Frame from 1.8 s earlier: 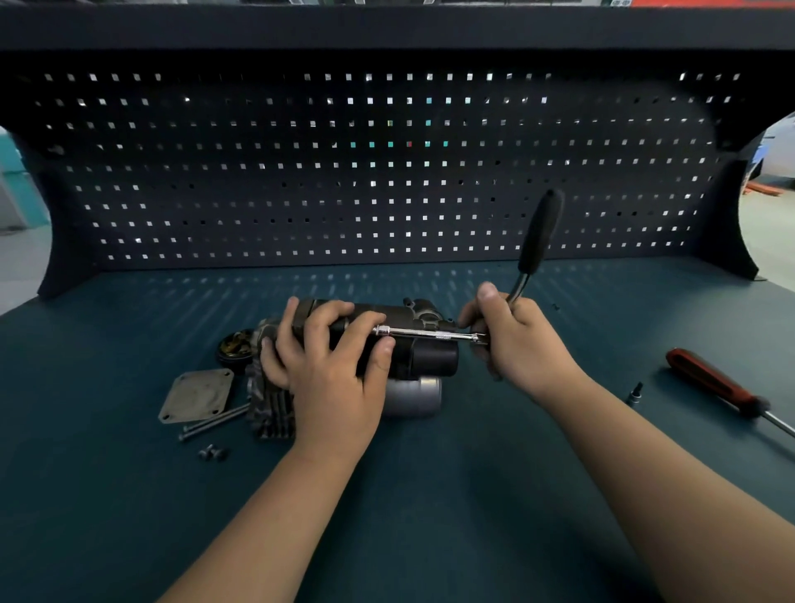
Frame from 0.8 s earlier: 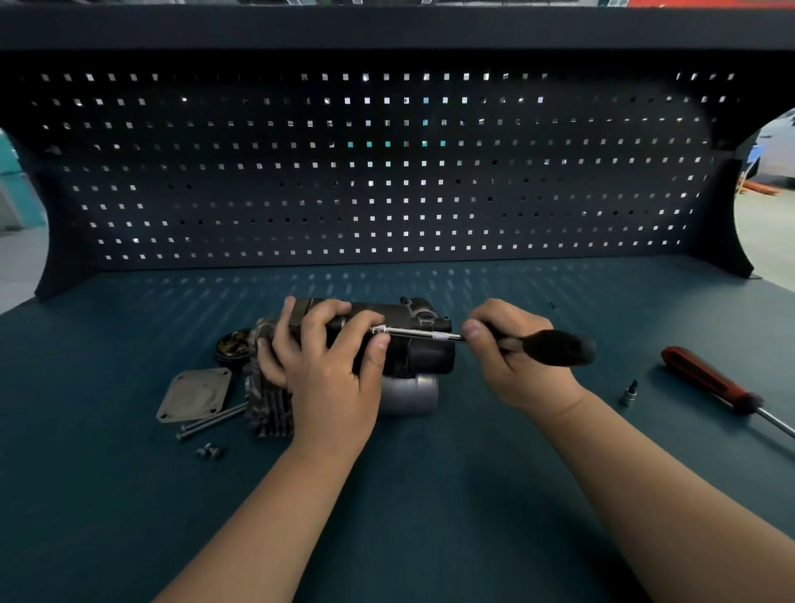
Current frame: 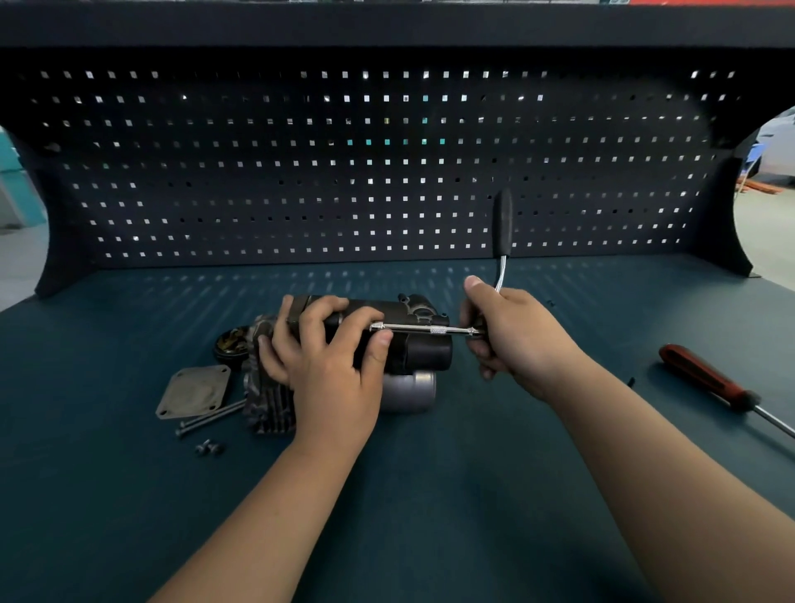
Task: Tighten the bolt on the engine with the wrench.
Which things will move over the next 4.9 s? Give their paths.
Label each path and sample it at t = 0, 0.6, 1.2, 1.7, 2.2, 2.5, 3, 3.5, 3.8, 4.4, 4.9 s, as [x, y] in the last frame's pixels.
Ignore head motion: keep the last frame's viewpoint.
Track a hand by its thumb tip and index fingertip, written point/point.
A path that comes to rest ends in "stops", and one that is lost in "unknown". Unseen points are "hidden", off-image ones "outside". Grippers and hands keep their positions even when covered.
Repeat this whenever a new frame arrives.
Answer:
ratchet wrench with black handle: [502, 267] [519, 311] [504, 271] [519, 323] [500, 284] [506, 275] [517, 354] [518, 274] [514, 264] [513, 366] [517, 324]
left hand: [379, 324]/[374, 317] [378, 325]/[372, 313] [375, 325]/[373, 317] [375, 325]/[373, 313] [377, 326]/[374, 314] [376, 327]/[373, 317] [375, 325]/[373, 317] [376, 327]/[370, 307] [377, 327]/[353, 292] [376, 325]/[366, 315] [379, 328]/[365, 311]
right hand: [464, 276]/[462, 327] [466, 294]/[469, 324] [462, 285]/[460, 329] [468, 302]/[466, 329] [461, 288]/[452, 331] [463, 285]/[466, 333] [458, 324]/[459, 329] [465, 271]/[462, 324] [461, 276]/[462, 325] [450, 322]/[451, 321] [453, 305]/[455, 336]

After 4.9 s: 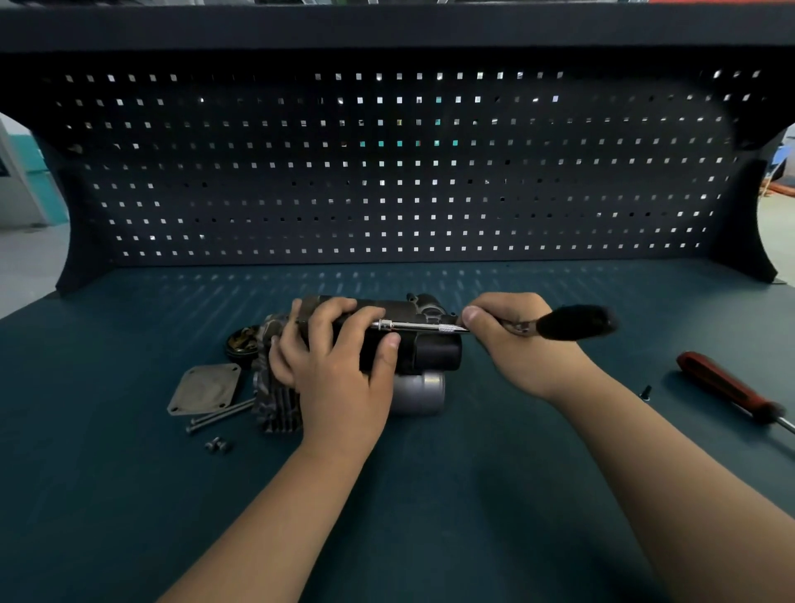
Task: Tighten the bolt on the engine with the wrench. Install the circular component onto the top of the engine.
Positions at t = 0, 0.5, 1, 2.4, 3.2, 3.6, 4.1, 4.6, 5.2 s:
ratchet wrench with black handle: [529, 328] [529, 312] [530, 295] [518, 368] stops
engine with black and silver cylinders: [378, 362] [379, 363] [378, 363] [353, 366] [419, 381] [401, 393] [403, 426] [399, 444] [398, 444]
left hand: [388, 330]/[374, 312] [389, 332]/[375, 314] [391, 334]/[374, 312] [293, 292]/[312, 314] [384, 356]/[385, 348] [327, 347]/[341, 326] [329, 400]/[331, 355] [334, 411]/[328, 366] [417, 369]/[419, 339]
right hand: [464, 308]/[465, 339] [461, 312]/[462, 346] [458, 315]/[462, 347] [438, 279]/[431, 305] [512, 319]/[487, 314] [494, 352]/[486, 331] [503, 377]/[486, 351] [505, 374]/[491, 353] [491, 374]/[456, 382]

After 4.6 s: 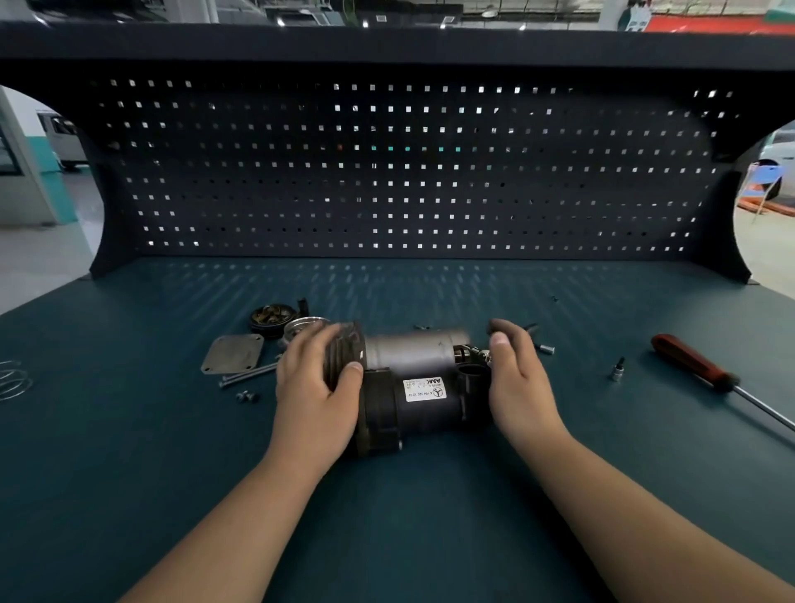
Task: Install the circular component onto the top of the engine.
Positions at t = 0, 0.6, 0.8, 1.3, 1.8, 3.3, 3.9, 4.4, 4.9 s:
engine with black and silver cylinders: [405, 385] [404, 389] [398, 385] [395, 384] [395, 384] [368, 371] [368, 371] [407, 387] [400, 392]
round black brush holder with copper parts: [272, 320] [272, 320] [272, 320] [275, 315] [282, 314] [413, 370] [408, 369] [548, 329] [530, 350]
left hand: [351, 360]/[347, 322] [421, 329]/[423, 307] [368, 288]/[375, 282] [286, 326]/[257, 303] [290, 331]/[269, 308] [419, 387]/[394, 332] [406, 388]/[402, 351] [470, 336]/[446, 324] [468, 362]/[425, 343]
right hand: [495, 335]/[484, 320] [484, 337]/[454, 343] [487, 342]/[456, 348] [483, 337]/[461, 344] [483, 344]/[465, 346] [416, 376]/[420, 330] [411, 380]/[410, 334] [559, 337]/[542, 335] [544, 350]/[531, 343]

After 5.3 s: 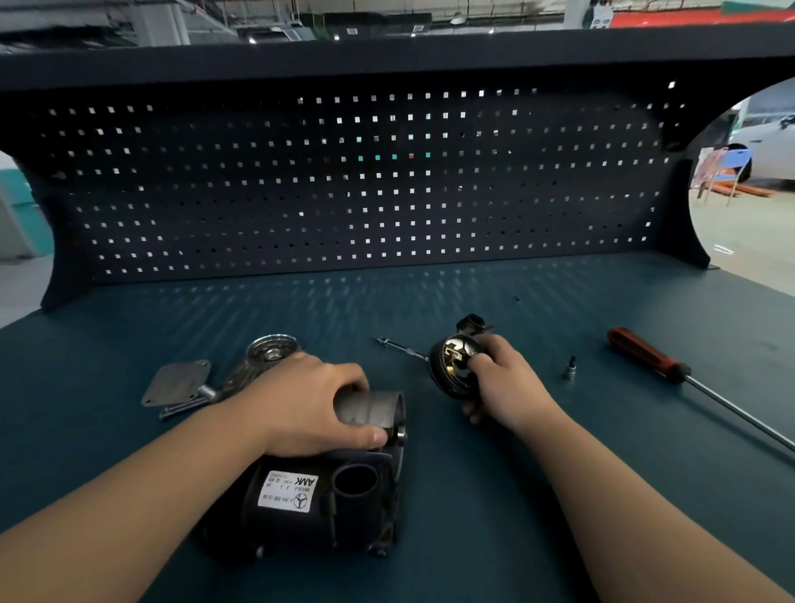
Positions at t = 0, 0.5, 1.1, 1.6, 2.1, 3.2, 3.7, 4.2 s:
engine with black and silver cylinders: [304, 463] [293, 463] [259, 397] [244, 388] [316, 356] [325, 343] stops
round black brush holder with copper parts: [457, 363] [454, 407] [429, 410] [429, 410] [469, 404] [334, 239] [341, 257] [336, 261]
left hand: [383, 429]/[368, 389] [348, 587]/[331, 459] [251, 433]/[248, 377] [212, 373]/[220, 351] [285, 340]/[290, 313] [299, 338]/[324, 314] [297, 337]/[325, 311] [241, 286]/[302, 264]
right hand: [471, 358]/[460, 345] [443, 365]/[463, 364] [360, 230]/[328, 284] [309, 240]/[268, 254] [468, 352]/[477, 363] [307, 190]/[305, 201] [347, 206]/[336, 209] [364, 244]/[343, 242]

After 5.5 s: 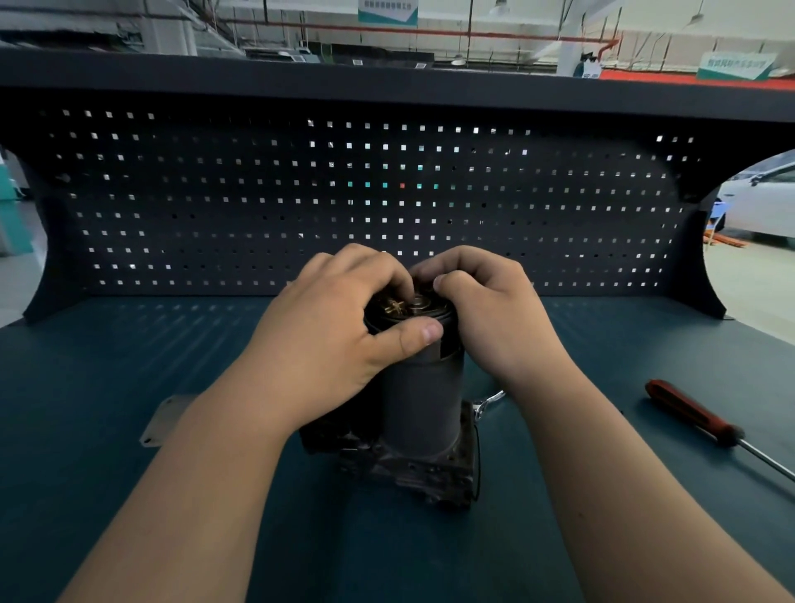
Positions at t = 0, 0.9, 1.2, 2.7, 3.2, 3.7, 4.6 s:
engine with black and silver cylinders: [397, 404] [399, 399] [393, 396] hidden hidden [402, 438] [378, 395]
round black brush holder with copper parts: [412, 311] [417, 315] [417, 316] [374, 321] stops
round metal end cap: hidden hidden [297, 379] hidden [215, 356] [380, 320] [408, 275]
left hand: [446, 330]/[418, 302] [448, 340]/[397, 328] [376, 363]/[305, 285] unknown
right hand: [439, 278]/[412, 281] [439, 297]/[420, 277] [440, 291]/[422, 283] unknown

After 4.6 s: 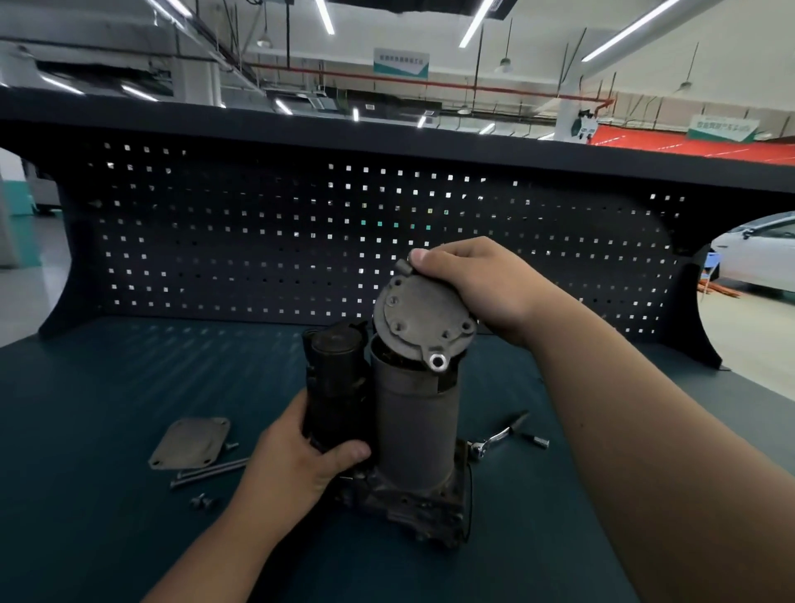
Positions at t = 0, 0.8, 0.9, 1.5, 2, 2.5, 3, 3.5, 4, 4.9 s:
engine with black and silver cylinders: [389, 429] [389, 432] [388, 431] [388, 430] [387, 432] [391, 427] [384, 436] [409, 424] [409, 425] hidden
round metal end cap: [424, 316] [414, 318] [424, 310] [412, 342] [412, 340] [414, 343] [404, 367] [437, 347] [439, 354] [449, 333]
left hand: [372, 451]/[346, 391] [375, 452]/[345, 387] [378, 448]/[347, 388] [369, 450]/[346, 387] [377, 449]/[343, 390] [372, 445]/[345, 383] [365, 415]/[342, 383] [399, 408]/[371, 364] [400, 411]/[372, 367] unknown
right hand: [402, 253]/[397, 285] [386, 347]/[380, 277] [404, 333]/[399, 255] [365, 307]/[394, 320] [406, 292]/[420, 316] [378, 285]/[363, 272] [367, 320]/[375, 330] [371, 284]/[381, 287] [370, 288]/[395, 301] [183, 445]/[185, 445]

